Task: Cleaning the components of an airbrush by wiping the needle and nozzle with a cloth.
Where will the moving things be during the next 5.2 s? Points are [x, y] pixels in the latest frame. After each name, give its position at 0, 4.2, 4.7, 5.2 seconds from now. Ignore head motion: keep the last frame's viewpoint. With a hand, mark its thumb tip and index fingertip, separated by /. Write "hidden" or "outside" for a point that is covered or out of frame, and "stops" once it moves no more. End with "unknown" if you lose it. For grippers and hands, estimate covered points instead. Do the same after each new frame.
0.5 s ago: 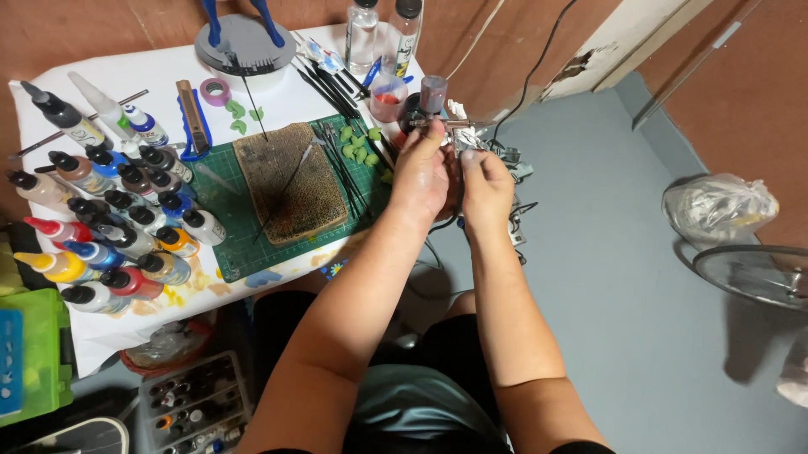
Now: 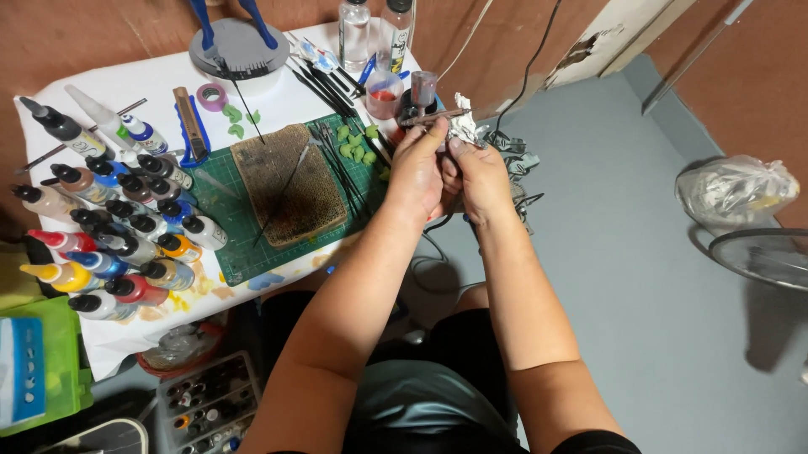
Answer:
silver airbrush with paint cup: [427, 117] hidden [466, 108] [452, 129]
crumpled white tissue: [463, 122] hidden [471, 128] [469, 150]
right hand: [454, 143]/[449, 157] [464, 161]/[470, 166] [485, 122]/[483, 124] [465, 147]/[464, 149]

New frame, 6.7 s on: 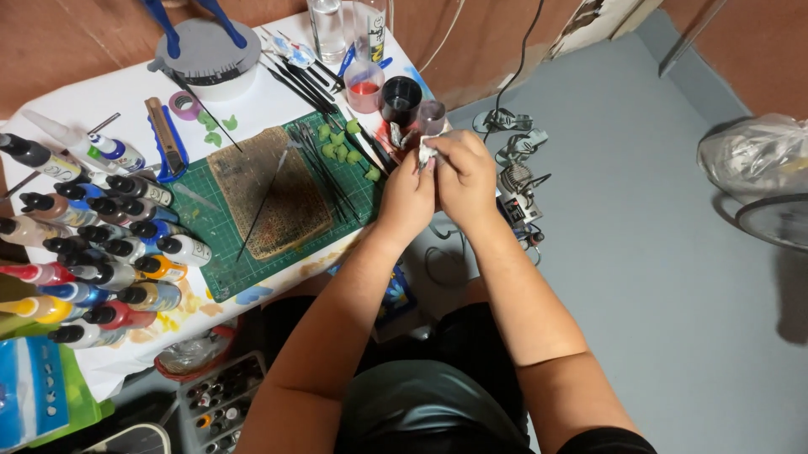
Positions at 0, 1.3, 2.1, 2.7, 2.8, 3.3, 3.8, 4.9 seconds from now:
silver airbrush with paint cup: [427, 132] [426, 133] [413, 141] [372, 165] [373, 172] [391, 189] [387, 178] [395, 173]
crumpled white tissue: [427, 153] [433, 141] [451, 133] [486, 157] [477, 158] [431, 136] [433, 178] [432, 190]
left hand: [430, 160]/[432, 156] [423, 159]/[434, 167] [416, 159]/[428, 172] [379, 181]/[386, 194] [382, 188]/[387, 201] [391, 203]/[393, 210] [388, 198]/[387, 209] [394, 188]/[401, 208]
right hand: [443, 150]/[427, 143] [443, 149]/[433, 143] [460, 147]/[460, 135] [493, 153]/[498, 151] [485, 156]/[489, 156] [444, 140]/[439, 133] [450, 185]/[441, 180] [442, 195]/[440, 190]

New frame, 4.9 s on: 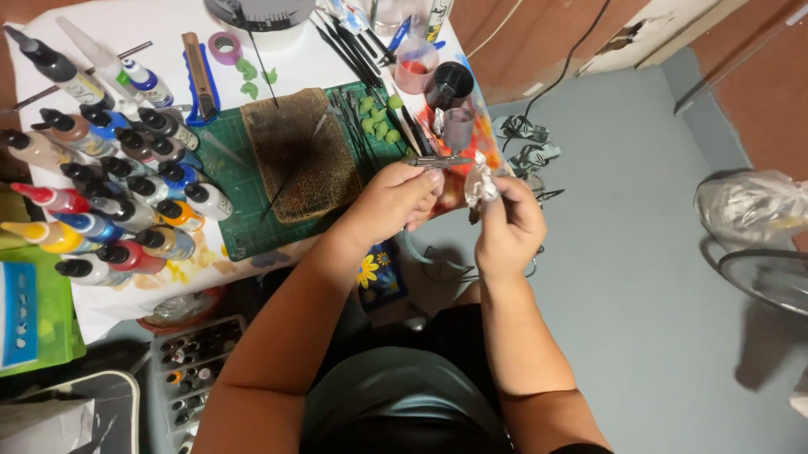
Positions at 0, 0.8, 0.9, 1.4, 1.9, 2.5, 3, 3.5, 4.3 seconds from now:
silver airbrush with paint cup: [442, 160] hidden hidden hidden hidden [437, 123] [419, 121] [402, 125] [410, 125]
crumpled white tissue: [478, 184] [437, 153] [436, 160] [433, 156] [426, 157] [488, 132] [512, 116] [450, 135] [435, 142]
left hand: [438, 175]/[439, 197] [454, 168]/[438, 198] [453, 174]/[432, 204] [444, 183]/[431, 203] [442, 186]/[434, 201] [443, 141]/[455, 144] [424, 135]/[437, 138] [413, 137]/[424, 140] [421, 136]/[433, 147]
right hand: [487, 191]/[488, 185] [444, 165]/[446, 148] [443, 164]/[449, 153] [448, 161]/[452, 162] [445, 163]/[456, 162] [485, 145]/[481, 148] [512, 126]/[515, 121] [478, 138]/[465, 123] [446, 133]/[445, 131]

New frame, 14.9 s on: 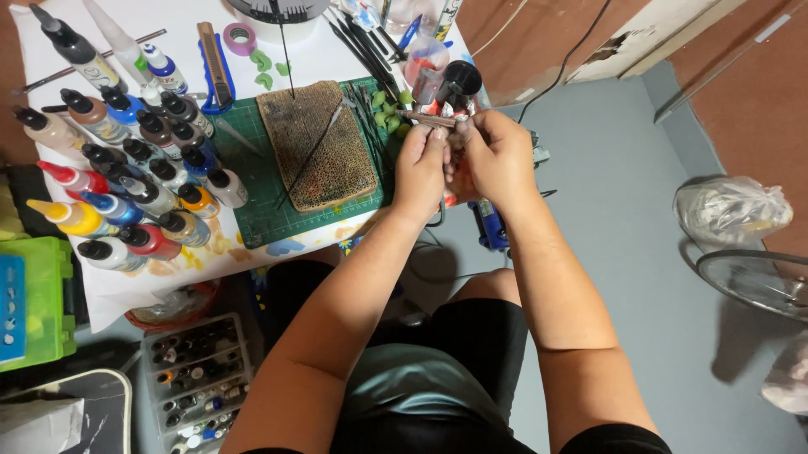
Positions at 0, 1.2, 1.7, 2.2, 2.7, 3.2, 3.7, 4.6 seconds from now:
right hand: [462, 127]/[463, 132] [484, 125]/[480, 130] [484, 120]/[481, 129] [489, 120]/[486, 132] [479, 133]/[478, 129] [469, 140]/[476, 135] [485, 119]/[488, 121] [472, 131]/[473, 130]

